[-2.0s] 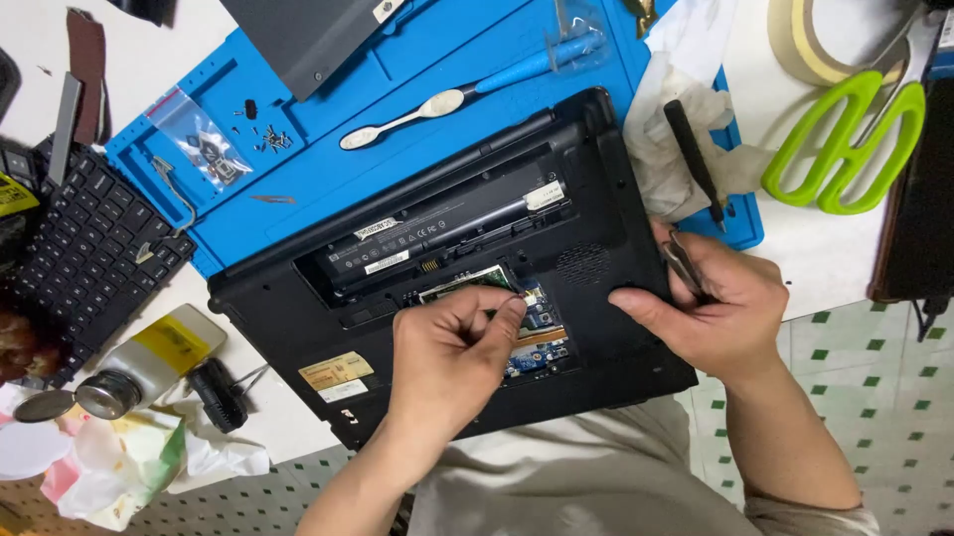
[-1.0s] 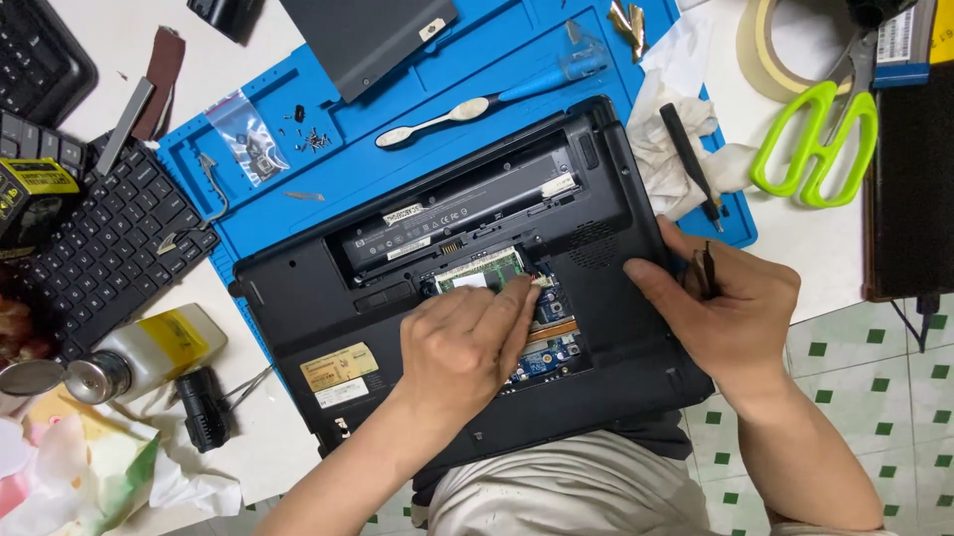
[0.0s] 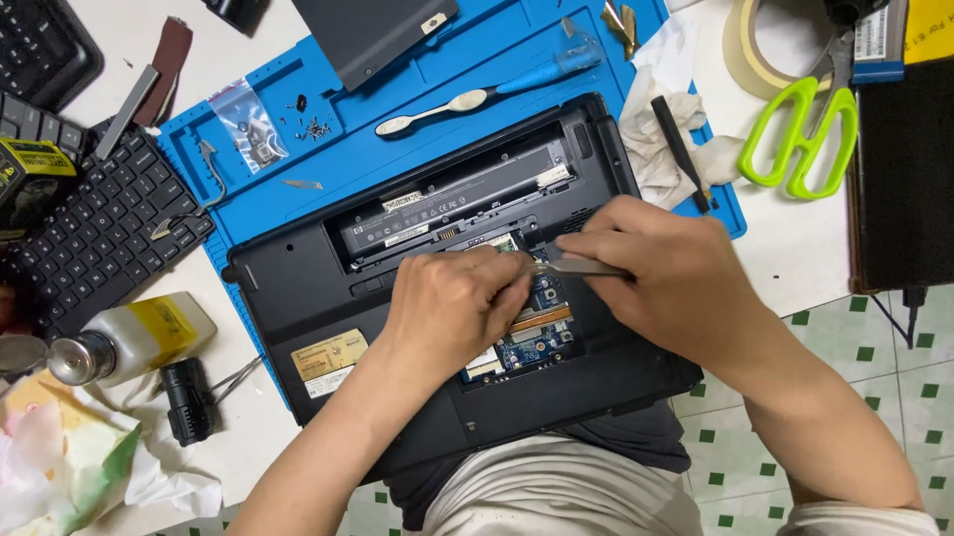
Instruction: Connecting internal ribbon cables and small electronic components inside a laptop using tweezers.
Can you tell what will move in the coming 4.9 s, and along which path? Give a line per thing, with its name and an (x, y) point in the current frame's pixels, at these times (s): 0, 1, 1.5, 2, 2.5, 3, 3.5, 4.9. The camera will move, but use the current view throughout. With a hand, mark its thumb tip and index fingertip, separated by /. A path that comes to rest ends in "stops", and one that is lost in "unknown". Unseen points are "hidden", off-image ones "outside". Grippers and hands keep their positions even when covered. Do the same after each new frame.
metal tweezers: (586, 268) (568, 241) (550, 267) (586, 225) (564, 247) (562, 238) (575, 257) (568, 256)
left hand: (520, 270)/(519, 278) (505, 288)/(514, 270) (505, 290)/(518, 265) (503, 298)/(530, 262) (517, 297)/(532, 269) (495, 237)/(489, 231) (511, 235)/(512, 226) (496, 232)/(506, 231)
right hand: (579, 261)/(560, 239) (558, 251)/(555, 246) (573, 259)/(542, 255) (598, 237)/(605, 226) (577, 253)/(558, 248) (594, 255)/(596, 250) (603, 262)/(640, 258) (585, 269)/(612, 264)

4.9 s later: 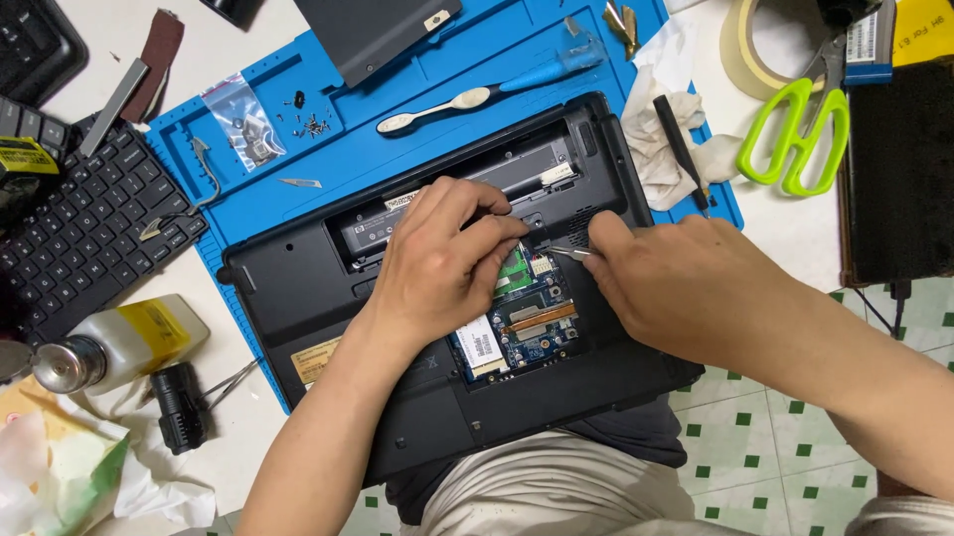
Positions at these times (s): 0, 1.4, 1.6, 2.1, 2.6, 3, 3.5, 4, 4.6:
metal tweezers: (575, 253) (576, 257) (572, 257) (579, 263) (576, 257) (580, 259) (581, 262) (583, 265) (587, 270)
left hand: (507, 229)/(519, 227) (507, 229)/(517, 225) (515, 236)/(518, 229) (518, 238)/(519, 229) (515, 241)/(519, 232) (518, 242)/(519, 231) (517, 243)/(530, 232) (515, 232)/(528, 247) (513, 231)/(529, 258)
right hand: (592, 266)/(619, 260) (602, 263)/(615, 265) (606, 263)/(621, 267) (599, 271)/(629, 278) (601, 256)/(620, 262) (610, 265)/(624, 266) (605, 269)/(620, 271) (604, 276)/(623, 277) (605, 283)/(638, 287)

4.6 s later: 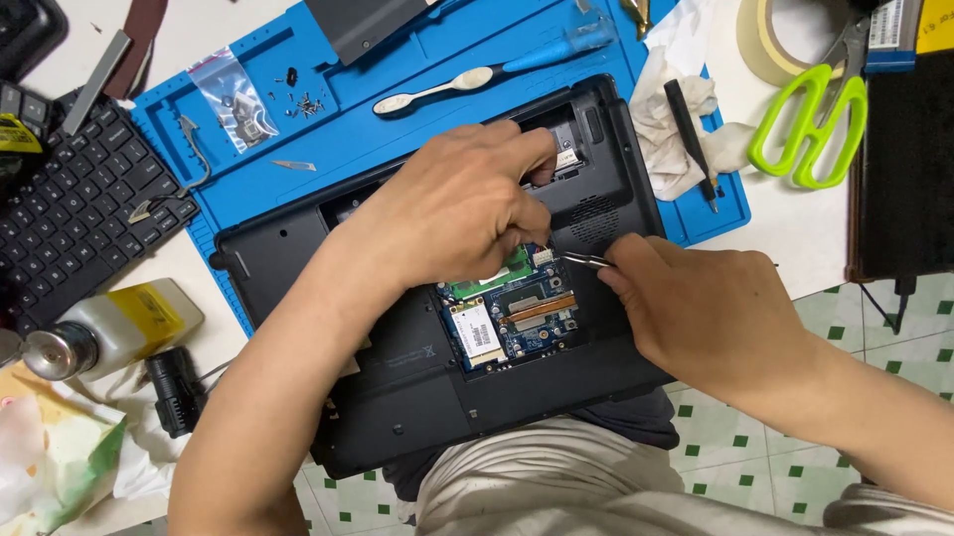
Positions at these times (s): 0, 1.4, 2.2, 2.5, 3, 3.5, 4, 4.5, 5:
metal tweezers: (590, 261) (576, 259) (574, 258) (571, 258) (604, 258) (577, 249) (570, 248) (577, 244) (584, 240)
left hand: (516, 219)/(532, 248) (518, 241)/(520, 247) (501, 237)/(536, 247) (501, 246)/(533, 247) (506, 241)/(537, 249) (515, 289)/(504, 238) (521, 278)/(506, 235) (522, 280)/(507, 233) (519, 270)/(509, 234)
right hand: (609, 274)/(642, 279) (604, 267)/(627, 277) (616, 265)/(617, 269) (633, 263)/(616, 270) (628, 265)/(662, 275) (658, 235)/(626, 268) (644, 223)/(620, 260) (632, 224)/(618, 255) (660, 236)/(636, 246)

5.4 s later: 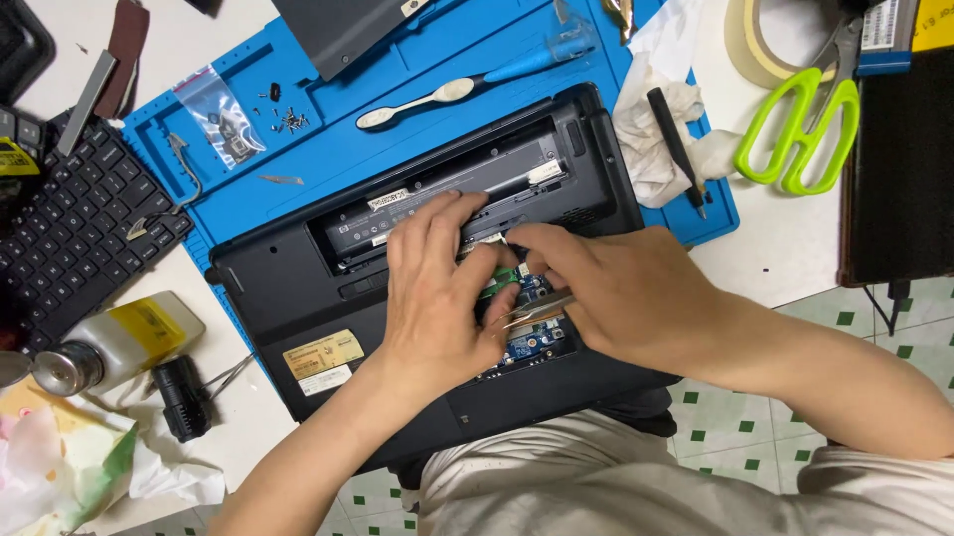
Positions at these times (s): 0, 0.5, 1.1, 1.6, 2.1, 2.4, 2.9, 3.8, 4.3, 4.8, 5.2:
metal tweezers: (543, 307) (516, 309) (499, 293) (505, 298) (633, 249) (622, 234) (575, 260) (561, 265) stops
left hand: (503, 288)/(503, 264) (508, 288)/(491, 248) (475, 299)/(475, 258) (500, 289)/(471, 267) (511, 276)/(489, 261) (508, 260)/(499, 248) (506, 239)/(500, 235) (499, 243)/(496, 238) stops
right hand: (588, 291)/(521, 237) (543, 262)/(497, 237) (559, 265)/(506, 234) (573, 270)/(513, 250) (637, 244)/(615, 209) (617, 230)/(616, 211) (609, 263)/(598, 247) (571, 272)/(607, 296) (578, 263)/(601, 279) (574, 269)/(608, 301) (573, 274)/(596, 292)

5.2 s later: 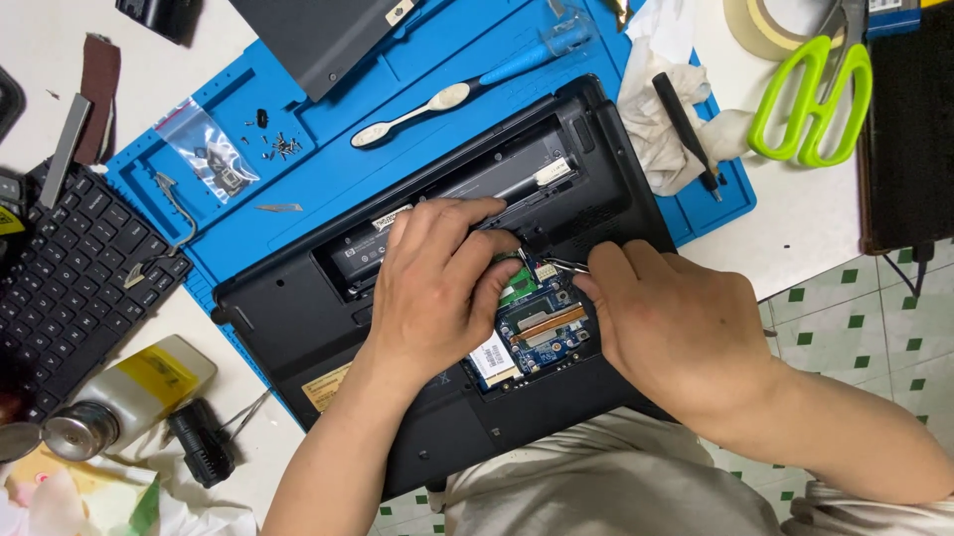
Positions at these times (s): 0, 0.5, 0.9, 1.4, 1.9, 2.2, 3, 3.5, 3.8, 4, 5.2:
left hand: (515, 255)/(509, 246) (514, 256)/(509, 248) (515, 252)/(510, 248) (517, 254)/(511, 250) (517, 259)/(509, 252) (529, 277)/(515, 266) (541, 282)/(524, 278) (541, 280)/(524, 276) (543, 278)/(524, 275) (538, 277)/(521, 272) (523, 271)/(521, 270)
right hand: (589, 271)/(616, 288) (599, 268)/(618, 291) (593, 260)/(612, 299) (596, 269)/(611, 291) (594, 275)/(624, 284) (591, 272)/(623, 284) (597, 273)/(619, 276) (583, 266)/(616, 280) (587, 269)/(615, 266) (597, 277)/(619, 280) (586, 277)/(618, 290)

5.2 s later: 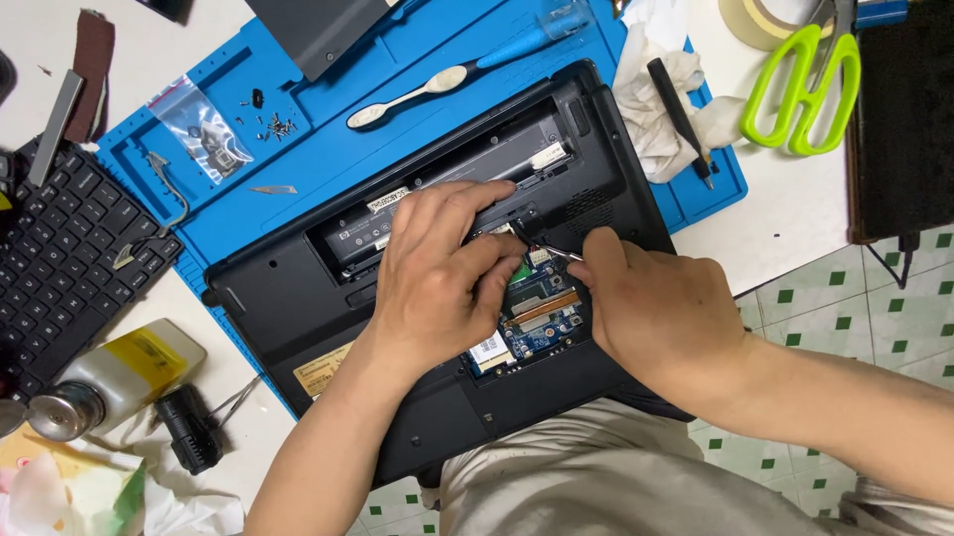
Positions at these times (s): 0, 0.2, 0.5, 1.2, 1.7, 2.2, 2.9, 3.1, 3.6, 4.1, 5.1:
metal tweezers: (568, 256) (567, 256) (565, 257) (601, 249) (589, 268) (557, 298) (600, 240) (578, 232) (566, 244) (580, 205) (593, 157)
left hand: (516, 252)/(515, 251) (517, 253)/(513, 253) (518, 253)/(517, 251) (524, 257)/(529, 250) (509, 255)/(520, 246) (503, 238)/(526, 241) (523, 269)/(518, 260) (525, 265)/(522, 254) (523, 264)/(524, 265) (522, 265)/(526, 257) (528, 253)/(535, 227)
right hand: (578, 263)/(610, 275) (576, 266)/(609, 276) (577, 261)/(607, 280) (599, 265)/(603, 251) (595, 281)/(547, 249) (590, 285)/(542, 251) (600, 258)/(581, 210) (607, 238)/(608, 234) (580, 253)/(615, 254) (573, 222)/(600, 208) (611, 162)/(627, 162)

